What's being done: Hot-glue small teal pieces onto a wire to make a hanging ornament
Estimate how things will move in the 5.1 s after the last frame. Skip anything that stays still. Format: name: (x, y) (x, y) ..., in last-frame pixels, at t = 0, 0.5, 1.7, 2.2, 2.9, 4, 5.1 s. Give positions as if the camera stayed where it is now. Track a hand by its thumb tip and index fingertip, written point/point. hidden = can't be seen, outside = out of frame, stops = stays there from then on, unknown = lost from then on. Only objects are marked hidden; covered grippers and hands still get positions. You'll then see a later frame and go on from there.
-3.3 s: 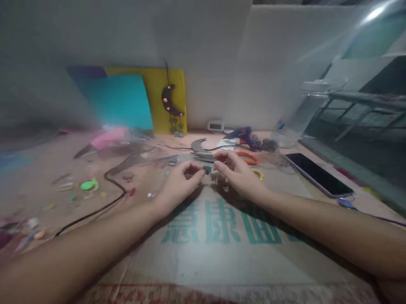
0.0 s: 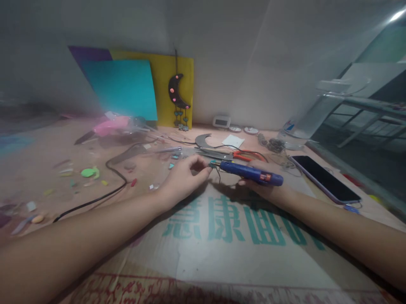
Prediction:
dark blue hot glue gun: (250, 173) (250, 173) (250, 171) (249, 172) (259, 167) (256, 135) (256, 135)
right hand: (236, 180)/(243, 179) (238, 179)/(247, 180) (237, 179)/(241, 175) (238, 178)/(245, 179) (245, 173)/(249, 168) (264, 135)/(273, 124) (224, 165)/(224, 166)

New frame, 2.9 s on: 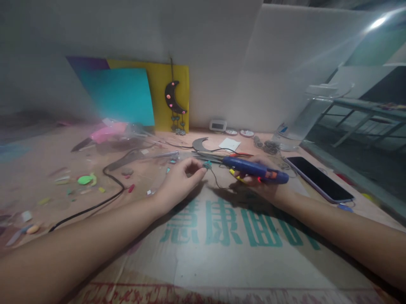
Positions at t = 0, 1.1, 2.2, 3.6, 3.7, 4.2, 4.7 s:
dark blue hot glue gun: (254, 170) (252, 138) stops
small teal ornament piece on a wire: (207, 165) (211, 171) (212, 169) (212, 172) (212, 172) (214, 176) (214, 175)
left hand: (205, 170)/(201, 172) (208, 176)/(205, 177) (209, 171)/(205, 173) (211, 173)/(207, 177) (211, 174)/(208, 178) stops
right hand: (241, 176)/(244, 170) (259, 138)/(267, 127) (221, 169)/(220, 170) (219, 171)/(218, 170) (219, 171)/(219, 173) (220, 173)/(219, 168) (222, 170)/(220, 173)

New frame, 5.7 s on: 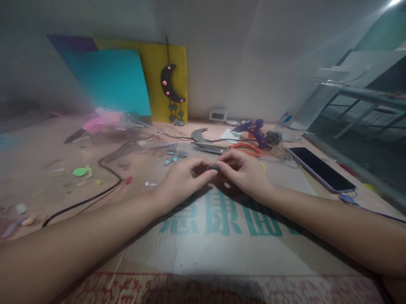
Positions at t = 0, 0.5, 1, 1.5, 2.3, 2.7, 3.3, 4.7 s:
left hand: (215, 172)/(215, 173) (210, 170)/(213, 175) (209, 166)/(212, 170) stops
right hand: (216, 163)/(220, 167) (217, 163)/(219, 167) (218, 166)/(220, 166) (213, 171)/(216, 161) (217, 168)/(221, 168) (217, 163)/(222, 166) (216, 168)/(222, 153) (219, 161)/(220, 164)

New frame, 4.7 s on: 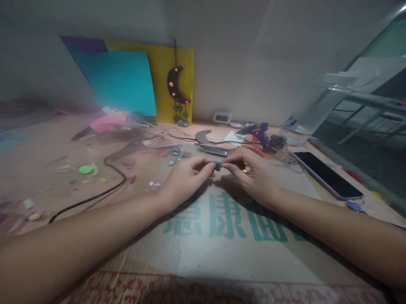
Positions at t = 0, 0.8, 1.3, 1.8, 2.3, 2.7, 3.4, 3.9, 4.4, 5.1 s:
left hand: (214, 166)/(215, 173) (214, 167)/(216, 173) (213, 166)/(216, 174) (215, 168)/(217, 174) (215, 165)/(217, 172) (215, 167)/(218, 173) (217, 168)/(216, 171) (215, 167)/(214, 171) (212, 159)/(219, 165) (207, 156)/(204, 162)

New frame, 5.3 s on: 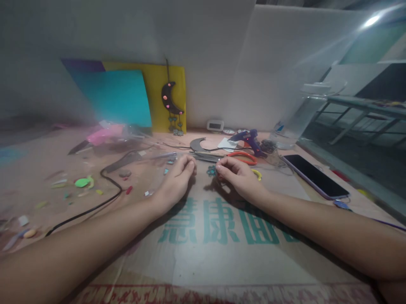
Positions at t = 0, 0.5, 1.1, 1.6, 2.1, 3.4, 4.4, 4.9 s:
left hand: (194, 162)/(195, 171) (202, 168)/(199, 171) (207, 175)/(205, 177) (206, 176)/(204, 180) (207, 179)/(205, 182) (205, 170)/(202, 173) (194, 160)/(194, 168) (199, 165)/(197, 170)

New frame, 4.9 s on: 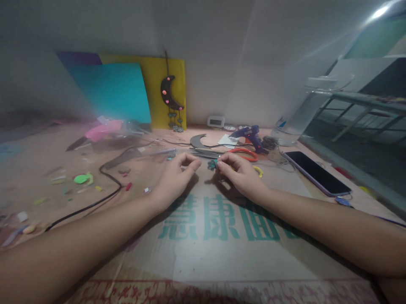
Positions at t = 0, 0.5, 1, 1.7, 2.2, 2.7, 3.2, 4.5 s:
dark blue hot glue gun: (247, 133) (247, 133) (247, 133) (247, 133) (247, 133) (247, 133) (250, 134) (239, 162)
small teal ornament piece on a wire: (212, 165) (211, 167) (211, 169) (211, 169) (208, 165) (208, 164) (207, 166) (201, 156)
left hand: (200, 161)/(197, 166) (199, 159)/(200, 167) (206, 170)/(205, 173) (207, 171)/(204, 175) (204, 168)/(201, 171) (204, 166)/(201, 169) (204, 168)/(201, 171) (197, 159)/(194, 165)
right hand: (217, 163)/(218, 167) (216, 164)/(218, 169) (216, 164)/(215, 170) (217, 163)/(214, 169) (215, 166)/(215, 174) (219, 163)/(219, 161) (254, 132)/(261, 134) (226, 170)/(228, 169)

